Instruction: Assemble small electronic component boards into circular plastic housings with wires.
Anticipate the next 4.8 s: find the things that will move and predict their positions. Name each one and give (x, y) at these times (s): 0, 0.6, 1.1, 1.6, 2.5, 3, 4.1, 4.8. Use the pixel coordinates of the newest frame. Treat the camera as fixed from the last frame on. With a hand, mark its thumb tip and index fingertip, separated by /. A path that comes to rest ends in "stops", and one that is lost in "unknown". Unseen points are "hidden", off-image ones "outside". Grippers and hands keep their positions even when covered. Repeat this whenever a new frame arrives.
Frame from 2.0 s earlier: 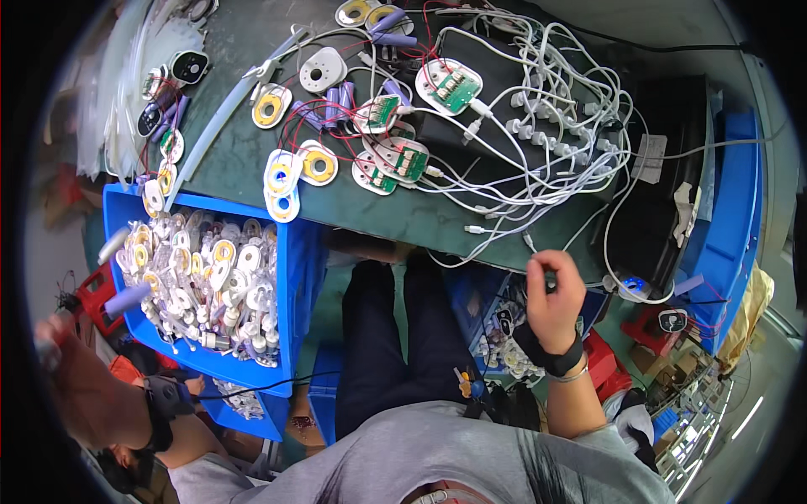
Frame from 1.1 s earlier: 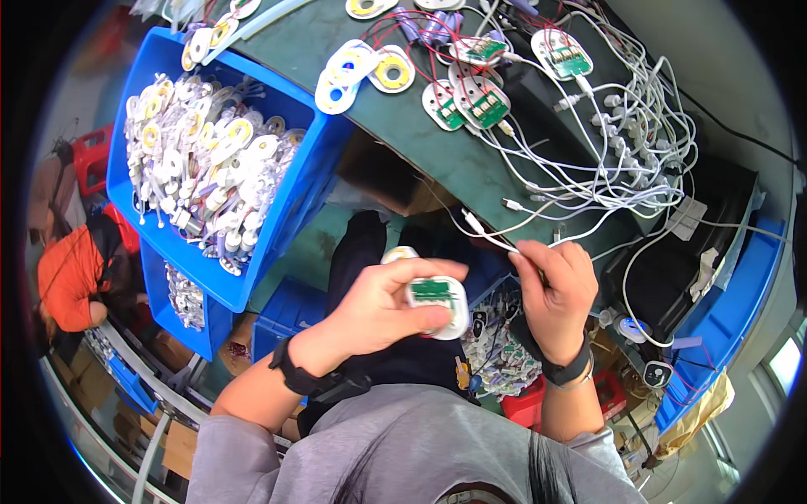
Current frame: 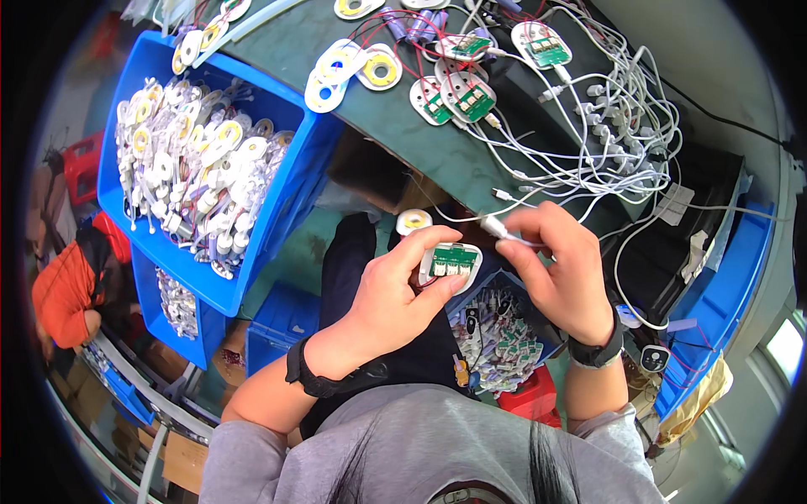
white housing with green circuit board and wires: (450, 266) (445, 267) (447, 271) (457, 249) (452, 79) (422, 150) stops
white housing with green circuit board and wires: (236, 6) (236, 6) (236, 6) (236, 6) (236, 6) (236, 6) hidden (485, 240)
white charging cable: (496, 228) (487, 254) (488, 261) (494, 242) (487, 91) (457, 157) stops
white charging cable: (502, 194) (502, 194) (502, 194) (502, 194) (502, 194) (547, 228) (554, 189) (552, 193)
left hand: (458, 281)/(449, 239) (455, 285)/(464, 231) (454, 285)/(475, 236) (461, 268)/(487, 207) (440, 68)/(451, 31) (200, 54)/(200, 54) outside (484, 246)/(486, 211)
right hand: (500, 249)/(509, 235) (511, 256)/(517, 247) (517, 261)/(528, 251) (515, 241)/(524, 224) (531, 233)/(529, 218) (558, 252)/(557, 239) (563, 195)/(566, 195) (569, 192)/(567, 182)

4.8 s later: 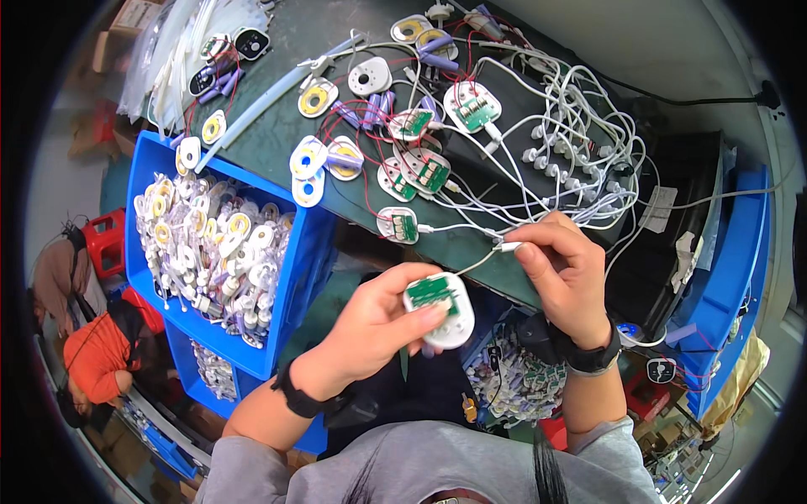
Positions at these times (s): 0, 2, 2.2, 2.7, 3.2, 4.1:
white housing with green circuit board and wires: (439, 309) hidden (435, 272) (384, 242) (425, 283) (419, 153)
white charging cable: (509, 247) hidden hidden hidden (465, 272) (445, 169)
left hand: (436, 315)/(443, 281) (422, 271)/(433, 234) (425, 267)/(439, 232) (388, 250)/(395, 208) (422, 309)/(427, 256) (393, 135)/(402, 113)
right hand: (515, 248)/(514, 237) (421, 239)/(425, 230) (426, 243)/(431, 240) (420, 250)/(434, 244) (472, 272)/(476, 272) (484, 278)/(489, 267)

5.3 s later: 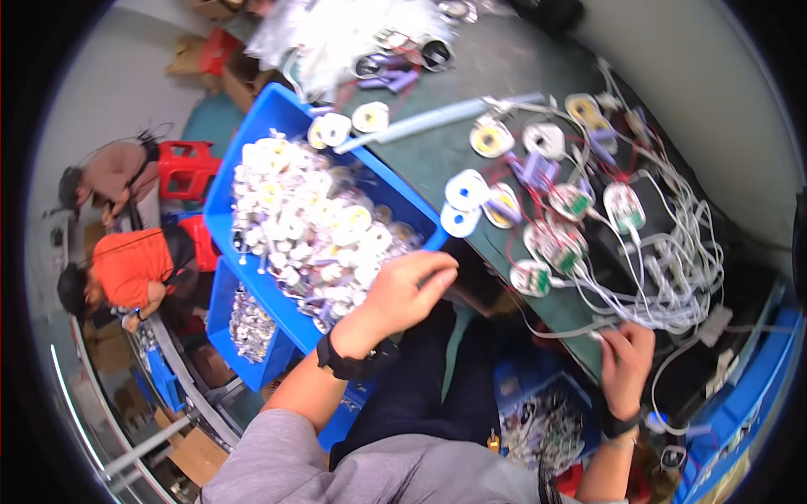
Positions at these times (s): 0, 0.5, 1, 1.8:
white housing with green circuit board and wires: (392, 40) (377, 26) (362, 12) (536, 365)
left hand: (445, 272)/(445, 261) (399, 45)/(395, 35) (371, 14)/(346, 8) (530, 381)/(540, 331)

